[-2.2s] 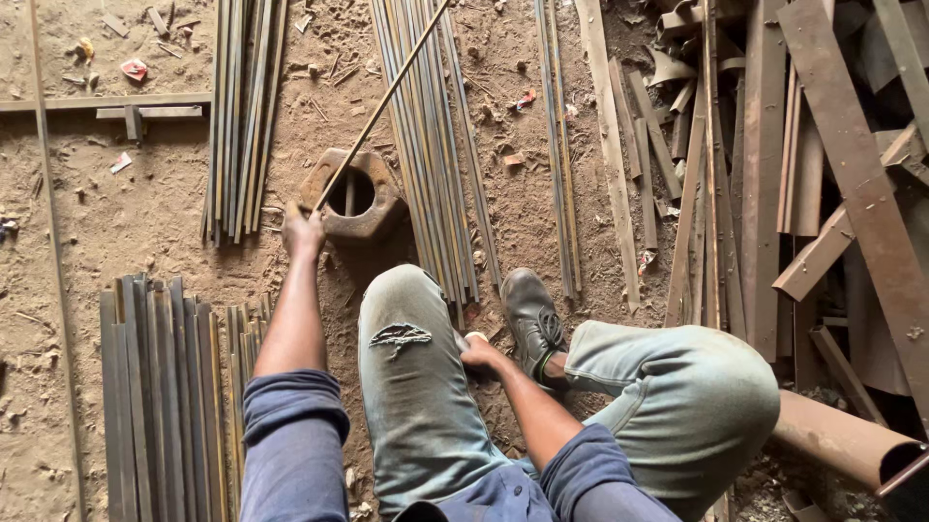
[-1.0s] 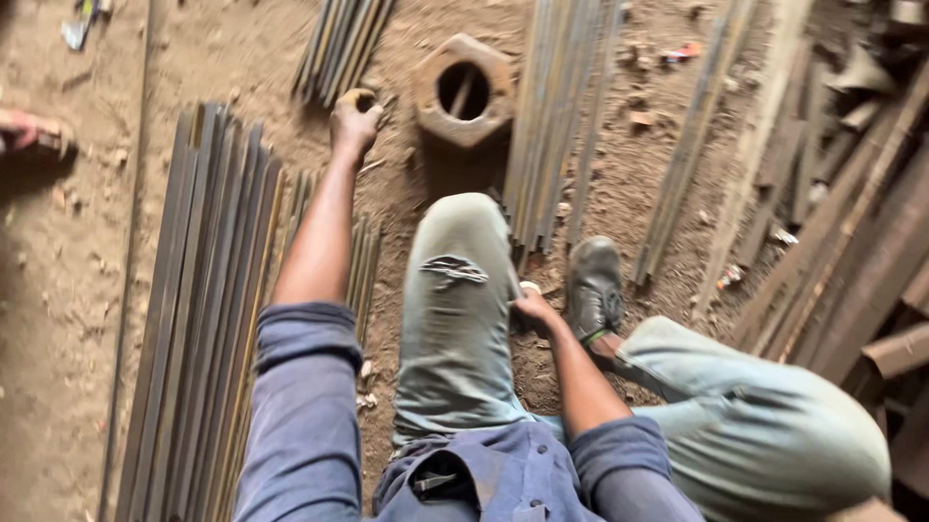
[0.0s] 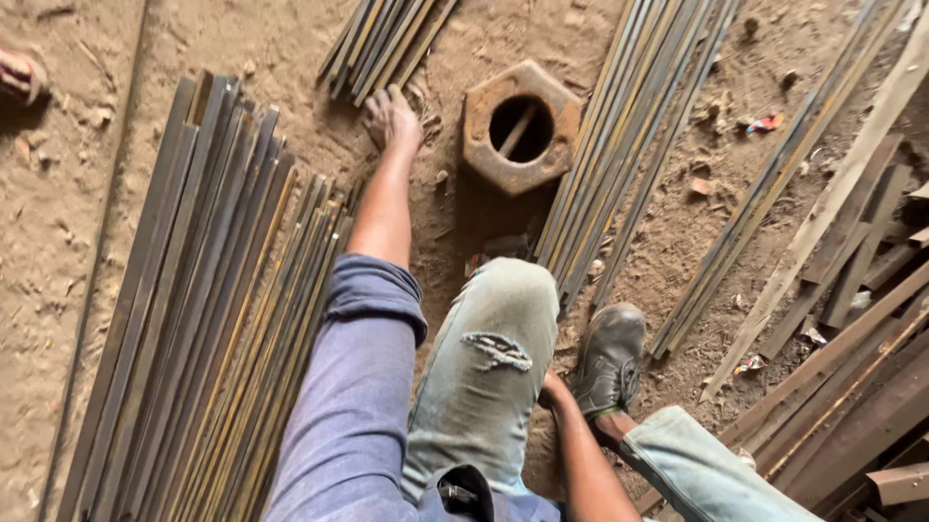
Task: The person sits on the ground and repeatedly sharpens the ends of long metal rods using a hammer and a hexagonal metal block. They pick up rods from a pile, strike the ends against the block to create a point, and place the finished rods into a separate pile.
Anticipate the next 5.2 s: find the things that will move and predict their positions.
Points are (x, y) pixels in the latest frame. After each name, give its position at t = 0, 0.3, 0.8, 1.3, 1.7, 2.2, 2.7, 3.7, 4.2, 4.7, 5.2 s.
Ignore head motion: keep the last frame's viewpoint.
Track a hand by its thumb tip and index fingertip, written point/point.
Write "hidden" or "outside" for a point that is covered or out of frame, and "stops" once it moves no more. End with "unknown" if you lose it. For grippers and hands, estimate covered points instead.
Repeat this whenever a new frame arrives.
long thin metal rod: (427, 42) (451, 36) (497, 53) (714, 289) (752, 307) (501, 144) (500, 145) (473, 185) (588, 323) (690, 348) (473, 238)
hammer: hidden hidden hidden hidden hidden (613, 229) (656, 138) (566, 173) (534, 178) (532, 181) (603, 196)
left hand: (396, 101)/(389, 80) (401, 98)/(381, 90) (432, 182)/(439, 184) (650, 372)/(647, 408) (719, 361)/(766, 416) (465, 231)/(465, 257) (451, 248)/(453, 265) (411, 322)/(412, 319) (580, 324)/(611, 336) (661, 288)/(715, 325) (443, 311)/(443, 335)
right hand: (513, 359)/(507, 351) (508, 364)/(508, 352) (508, 348)/(506, 341) (511, 339)/(507, 336) (516, 350)/(515, 332) (581, 303)/(593, 294) (580, 205)/(587, 220) (559, 249)/(568, 243) (564, 262)/(558, 254) (560, 269)/(561, 265) (577, 283)/(581, 273)

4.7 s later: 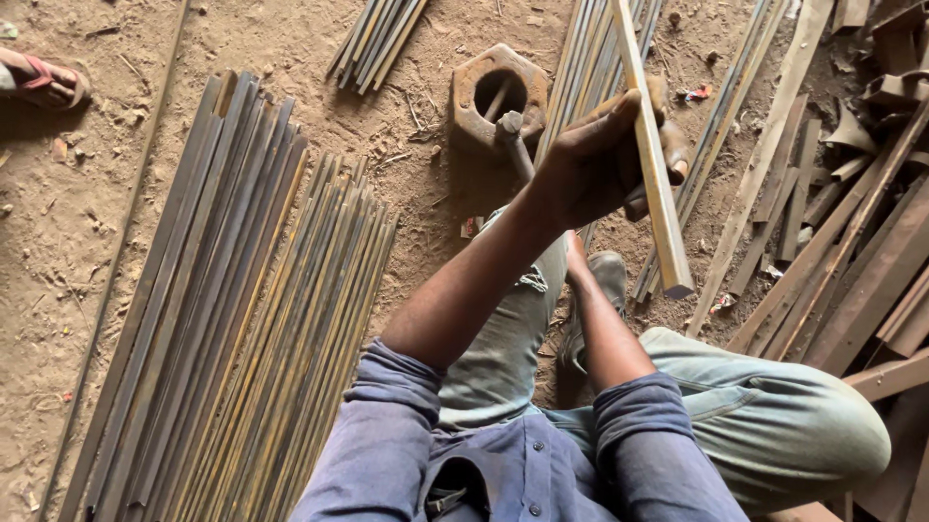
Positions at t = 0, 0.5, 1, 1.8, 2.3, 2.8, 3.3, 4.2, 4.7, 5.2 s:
long thin metal rod: (649, 145) (478, 163) (517, 104) (491, 139) (495, 161) (659, 148) (615, 142) (494, 120) (502, 117) (483, 141)
hammer: (520, 154) (581, 150) (774, 89) (568, 88) (544, 145) (527, 143) (536, 126) (761, 77) (572, 99) (578, 81)
left hand: (623, 98)/(661, 113) (454, 241)/(454, 264) (483, 178)/(485, 197) (445, 252)/(446, 270) (464, 238)/(471, 253) (632, 99)/(663, 126) (608, 106)/(637, 123) (451, 206)/(455, 218) (461, 197)/(461, 205) (423, 268)/(427, 276)
right hand: (550, 229)/(551, 229) (566, 229)/(569, 221) (618, 139)/(630, 143) (562, 168)/(569, 167) (561, 199)/(550, 203) (553, 204)/(550, 202) (549, 222)/(549, 215) (626, 127)/(638, 130) (567, 184)/(574, 176) (572, 143)/(578, 136)

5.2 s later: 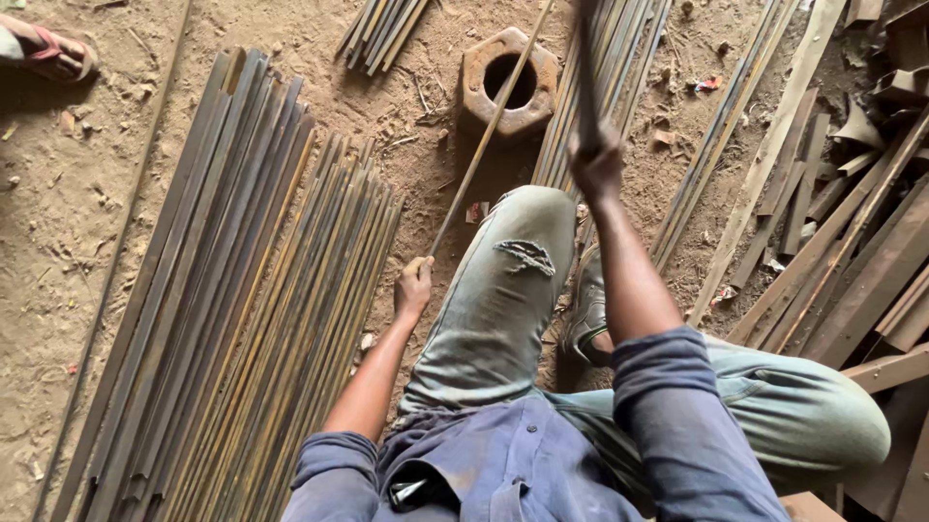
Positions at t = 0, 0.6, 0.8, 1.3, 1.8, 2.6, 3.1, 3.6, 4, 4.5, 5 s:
long thin metal rod: (489, 133) (521, 164) (621, 167) (692, 138) (488, 158) (468, 179) (453, 218) (648, 266) (685, 270) (456, 183) (462, 164)
hammer: (586, 73) (560, 152) (552, 131) (548, 137) (554, 145) (568, 91) (555, 143) (544, 106) (543, 108) (560, 136) (690, 67)
left hand: (428, 260)/(431, 267) (497, 234)/(507, 244) (608, 162)/(634, 180) (662, 94)/(712, 113) (488, 167)/(484, 186) (405, 302)/(413, 318) (440, 244)/(447, 261) (594, 94)/(635, 116) (610, 87)/(646, 102) (467, 188)/(459, 212) (385, 305)/(387, 314)
right hand: (579, 136)/(585, 128) (558, 218)/(570, 215) (563, 211)/(575, 201) (561, 217)/(574, 199) (564, 216)/(559, 205) (564, 168)/(575, 153) (566, 211)/(566, 204) (559, 219)/(568, 213) (560, 219)/(569, 219) (551, 214)/(564, 202) (613, 130)/(619, 133)

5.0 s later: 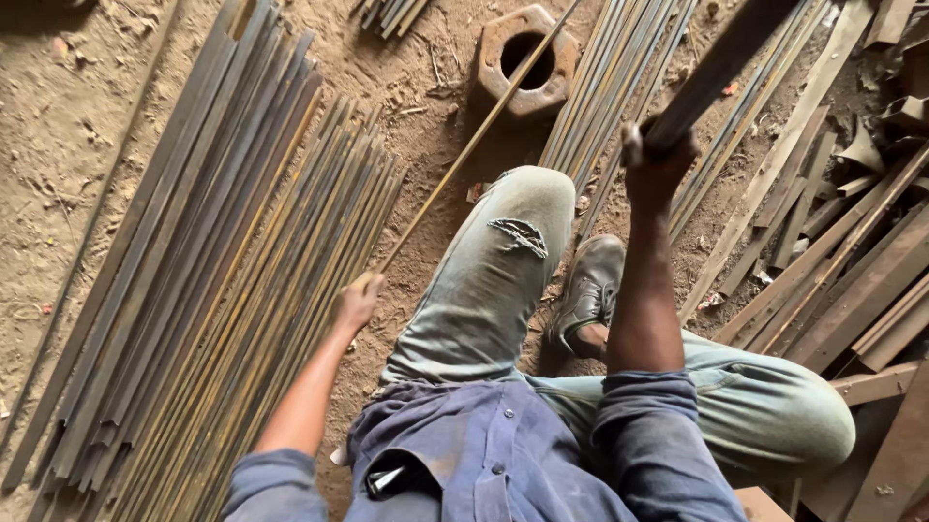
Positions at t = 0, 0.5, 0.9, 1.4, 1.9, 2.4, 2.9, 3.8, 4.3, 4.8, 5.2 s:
long thin metal rod: (472, 145) (451, 169) (436, 176) (431, 185) (445, 160) (494, 83) (743, 91) (749, 82) (497, 89) (526, 84) (540, 77)
hammer: (718, 70) (606, 79) (583, 66) (632, 17) (589, 101) (569, 133) (563, 110) (566, 101) (591, 123) (629, 77) (678, 75)
left hand: (380, 278)/(380, 288) (347, 318)/(343, 316) (333, 331)/(332, 332) (330, 336)/(322, 360) (366, 296)/(355, 325) (447, 181)/(442, 193) (725, 142)/(781, 119) (719, 110)/(768, 128) (436, 208)/(436, 227) (492, 151)/(488, 174) (512, 124)/(488, 132)
right hand: (634, 125)/(639, 128) (583, 148)/(590, 133) (576, 138)/(577, 131) (619, 45)/(603, 65) (570, 180)/(578, 179) (569, 207)/(581, 201) (567, 199)/(584, 190) (567, 205)/(574, 208) (570, 201)/(577, 201) (592, 154)/(602, 153) (616, 137)/(624, 142)

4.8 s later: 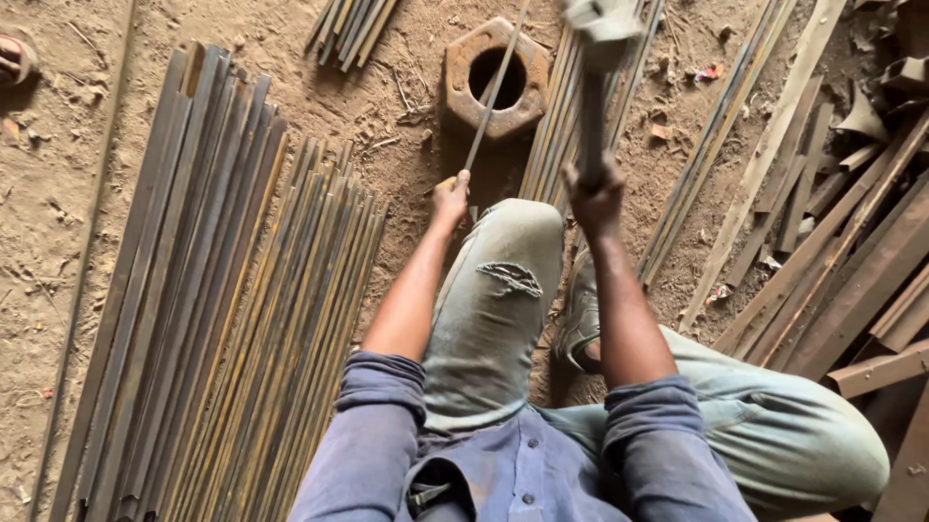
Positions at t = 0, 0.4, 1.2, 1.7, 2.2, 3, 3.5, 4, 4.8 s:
long thin metal rod: (492, 99) (507, 88) (496, 95) (547, 128) (729, 87) (472, 119) (464, 152) (458, 166) (703, 180)
hammer: (595, 87) (647, 81) (539, 162) (539, 167) (530, 143) (562, 146) (608, 78) (538, 152) (517, 145)
left hand: (466, 172)/(466, 196) (483, 141)/(461, 151) (458, 177)/(459, 194) (512, 217)/(526, 197) (700, 79)/(760, 116) (423, 227)/(427, 247) (398, 290)/(401, 302) (419, 268)/(420, 284) (664, 128)/(697, 157)
right hand: (567, 171)/(578, 169) (590, 152)/(598, 156) (565, 225)/(564, 217) (546, 228)/(554, 220) (543, 230)/(558, 222) (559, 227)/(562, 215) (566, 144)/(576, 144) (559, 219)/(562, 216) (543, 219)/(560, 201)

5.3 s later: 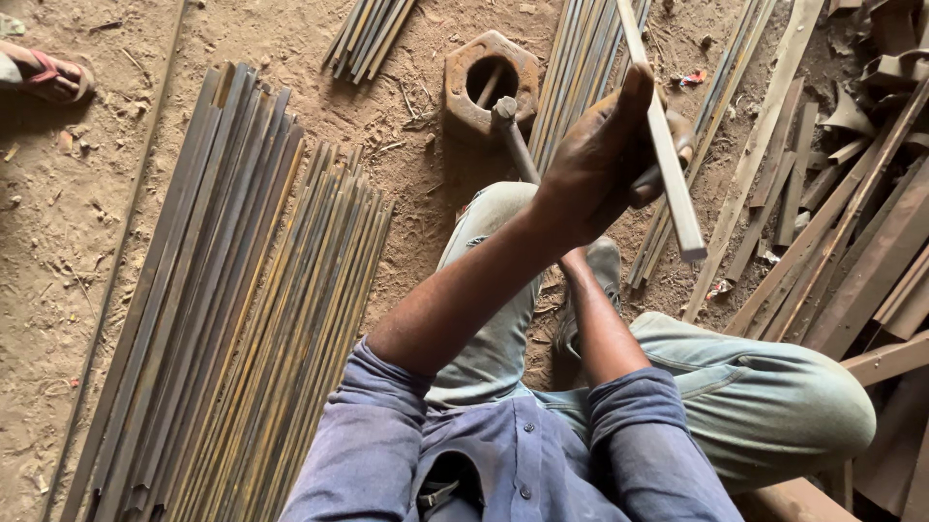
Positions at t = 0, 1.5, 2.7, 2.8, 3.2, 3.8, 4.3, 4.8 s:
long thin metal rod: (660, 130) (455, 161) (493, 122) (501, 113) (451, 120) (440, 145) (453, 143) (605, 135)
hammer: (517, 145) (599, 83) (547, 156) (550, 158) (545, 143) (614, 50) (548, 113) (548, 114)
left hand: (626, 82)/(671, 152) (397, 287)/(399, 295) (509, 99)/(484, 123) (521, 85)/(494, 105) (467, 98)/(451, 107) (398, 244)/(389, 252) (415, 243)/(409, 253) (605, 147)/(636, 109)
right hand: (540, 222)/(554, 207) (588, 160)/(579, 173) (561, 199)/(561, 208) (561, 200)/(560, 207) (563, 195)/(554, 215) (578, 120)/(567, 131) (544, 182)/(552, 188) (560, 216)/(569, 212)

